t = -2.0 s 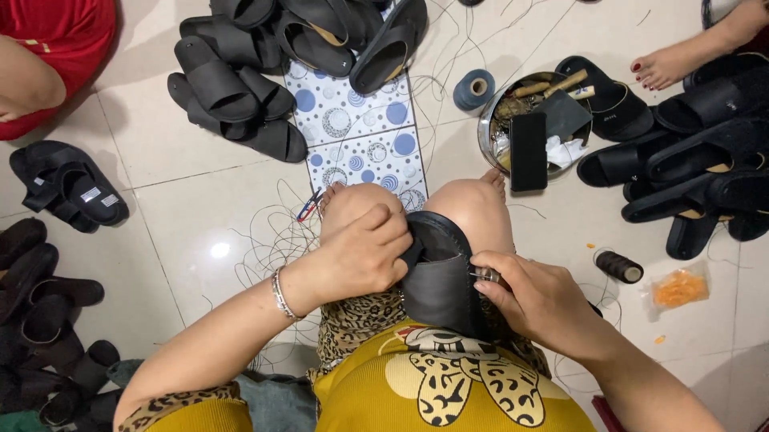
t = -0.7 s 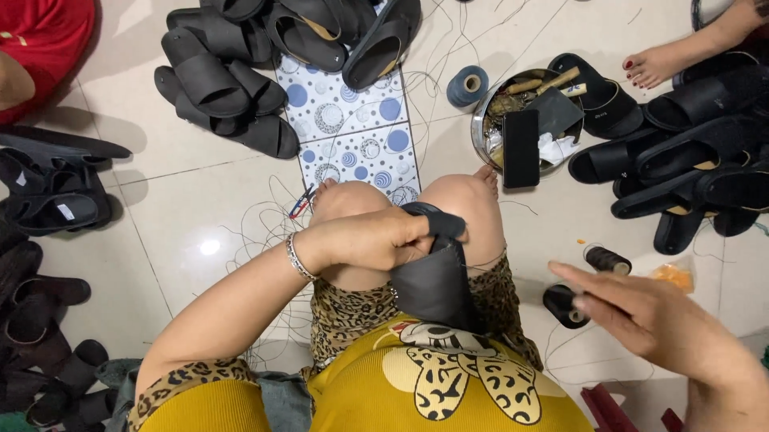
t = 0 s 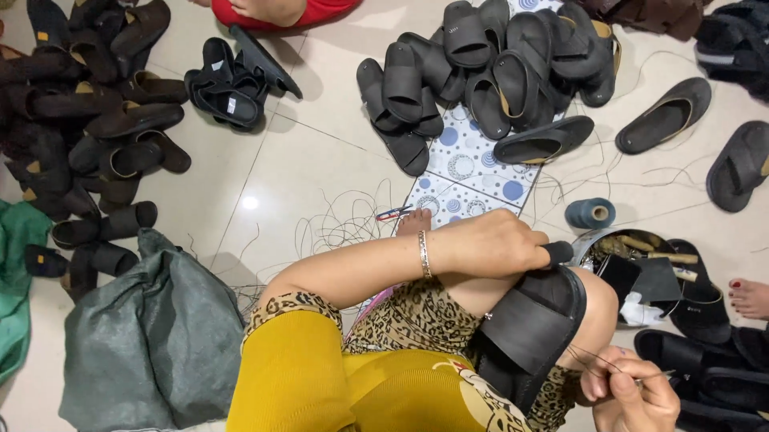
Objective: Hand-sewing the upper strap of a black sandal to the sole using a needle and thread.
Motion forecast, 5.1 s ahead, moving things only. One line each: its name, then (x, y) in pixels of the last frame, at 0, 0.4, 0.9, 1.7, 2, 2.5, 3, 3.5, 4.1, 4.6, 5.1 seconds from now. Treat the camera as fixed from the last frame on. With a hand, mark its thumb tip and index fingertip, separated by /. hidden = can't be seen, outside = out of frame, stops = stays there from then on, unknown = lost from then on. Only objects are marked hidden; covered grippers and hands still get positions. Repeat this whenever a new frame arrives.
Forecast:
black slide sandal: (529, 336) (536, 335) (530, 330) (542, 330) (537, 334) (534, 337) (540, 332) (520, 330) (535, 329) (546, 330) (550, 325)
sewing awl with hooked needle: (649, 378) (629, 380) (606, 382) (609, 392) (608, 391) (607, 389) (605, 387) hidden hidden (575, 352) (580, 360)
dark sewing thread strand: (586, 356) hidden hidden (498, 267) (501, 267) (469, 255) (579, 358) (510, 283) (502, 275) hidden hidden
left hand: (524, 252)/(521, 256) (519, 256)/(509, 259) (502, 265)/(495, 257) (482, 239)/(486, 233) (479, 246)/(476, 239) (397, 193)/(398, 193) (495, 341)/(472, 340) (490, 275)/(464, 262) (507, 251)/(499, 229) (584, 307)/(550, 280) (529, 286)/(513, 286)
right hand: (620, 382)/(618, 372) (628, 407)/(613, 371) (592, 367)/(590, 349) (584, 370)/(583, 368) (583, 375)/(586, 352) unknown

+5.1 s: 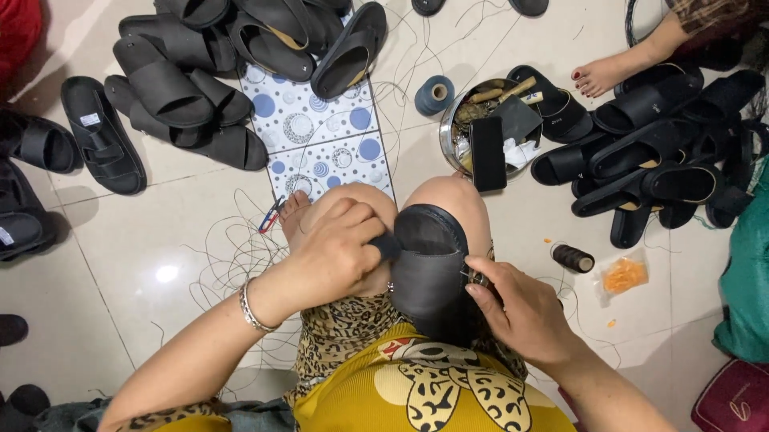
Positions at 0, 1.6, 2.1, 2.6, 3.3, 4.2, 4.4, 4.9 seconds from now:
black slide sandal: (433, 272) (442, 280) (438, 279) (426, 280) (427, 283) (440, 285) (445, 284) (435, 277)
dark sewing thread strand: hidden (493, 264) (382, 242) hidden hidden (484, 250) (488, 248) (496, 243)
left hand: (389, 256)/(377, 265) (379, 238)/(389, 216) (370, 227)/(372, 217) (323, 232)/(313, 231) (274, 173)/(303, 200) (442, 261)/(438, 227) (447, 255)/(424, 230) (436, 245)/(415, 216)
right hand: (474, 291)/(472, 263) (513, 278)/(504, 276) (482, 277)/(465, 270) unknown

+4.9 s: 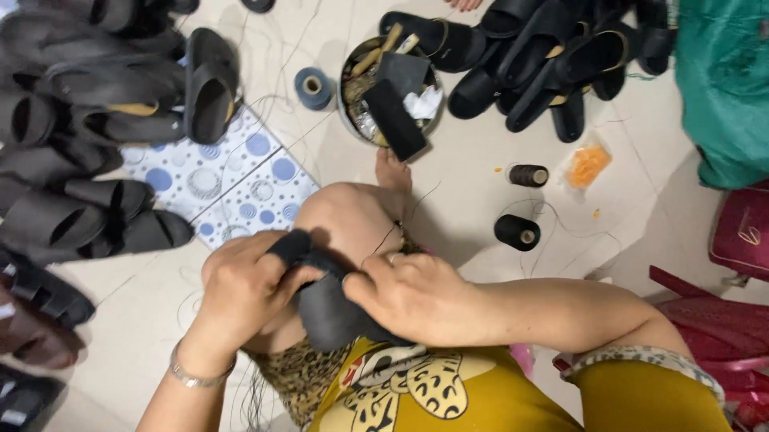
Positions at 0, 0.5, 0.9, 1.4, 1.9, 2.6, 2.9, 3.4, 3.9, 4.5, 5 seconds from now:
black slide sandal: (339, 302) (330, 306) (340, 300) (345, 296) (350, 292) (350, 319) (354, 307) (336, 320) (321, 321) (326, 318) (335, 316)
sewing awl with hooked needle: (376, 286) (374, 286) (380, 282) (409, 269) (437, 257) (418, 294) (394, 283) (580, 177) hidden hidden (369, 284)
dark sewing thread strand: (387, 238) (293, 263) (222, 283) (308, 271) (392, 260) (386, 272) (396, 248) (380, 281) (208, 280) hidden hidden
left hand: (323, 272)/(293, 252) (291, 336)/(281, 325) (311, 297)/(307, 300) (331, 297)/(314, 301) (303, 289)/(305, 281) (282, 308)/(272, 306) (296, 320)/(298, 314) (277, 365)/(307, 346) (40, 223)/(79, 202) (284, 290)/(280, 253) (336, 273)/(293, 273)
right hand: (367, 291)/(365, 287) (377, 294)/(374, 282) (386, 296)/(369, 269) (459, 275)/(415, 256) (417, 266)/(411, 270) (393, 315)/(394, 329) (397, 272)/(387, 272) (512, 154)/(498, 152) (377, 295)/(379, 316) (416, 291)/(368, 283) (398, 294)/(364, 278)

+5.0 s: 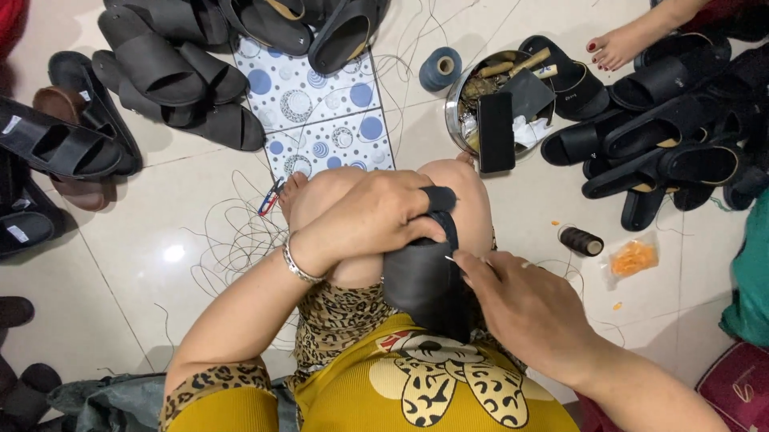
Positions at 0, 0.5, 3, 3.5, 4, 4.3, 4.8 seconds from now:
black slide sandal: (428, 276) (428, 266) (428, 262) (427, 262) (399, 300) (406, 280) (420, 266)
sewing awl with hooked needle: (459, 263) (472, 268) hidden hidden hidden (520, 267) (489, 267)
dark sewing thread strand: hidden hidden (348, 212) (316, 229) (318, 215) (320, 206) (343, 243)
left hand: (448, 238)/(404, 220) (394, 255)/(362, 261) (235, 192)/(239, 215) (403, 258)/(388, 247) (404, 272)/(379, 253) (398, 263)/(346, 268) (217, 207)/(188, 207)

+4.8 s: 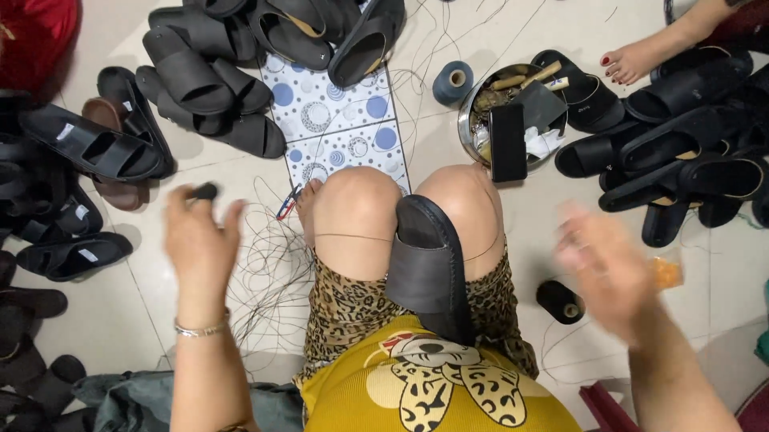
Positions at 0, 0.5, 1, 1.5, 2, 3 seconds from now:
sewing awl with hooked needle: (495, 264) (468, 264) (459, 253) (475, 261) stops
dark sewing thread strand: (354, 238) (394, 235) (438, 232) (488, 228) (486, 231) (494, 224)
left hand: (241, 203)/(215, 202) (441, 241)/(409, 225) (440, 220)/(409, 214) (406, 249)/(368, 254) (398, 255)/(361, 258) (433, 248)/(407, 247)
right hand: (568, 255)/(570, 216) (508, 288)/(465, 259) (464, 267)/(461, 248) (475, 276)/(477, 255) stops

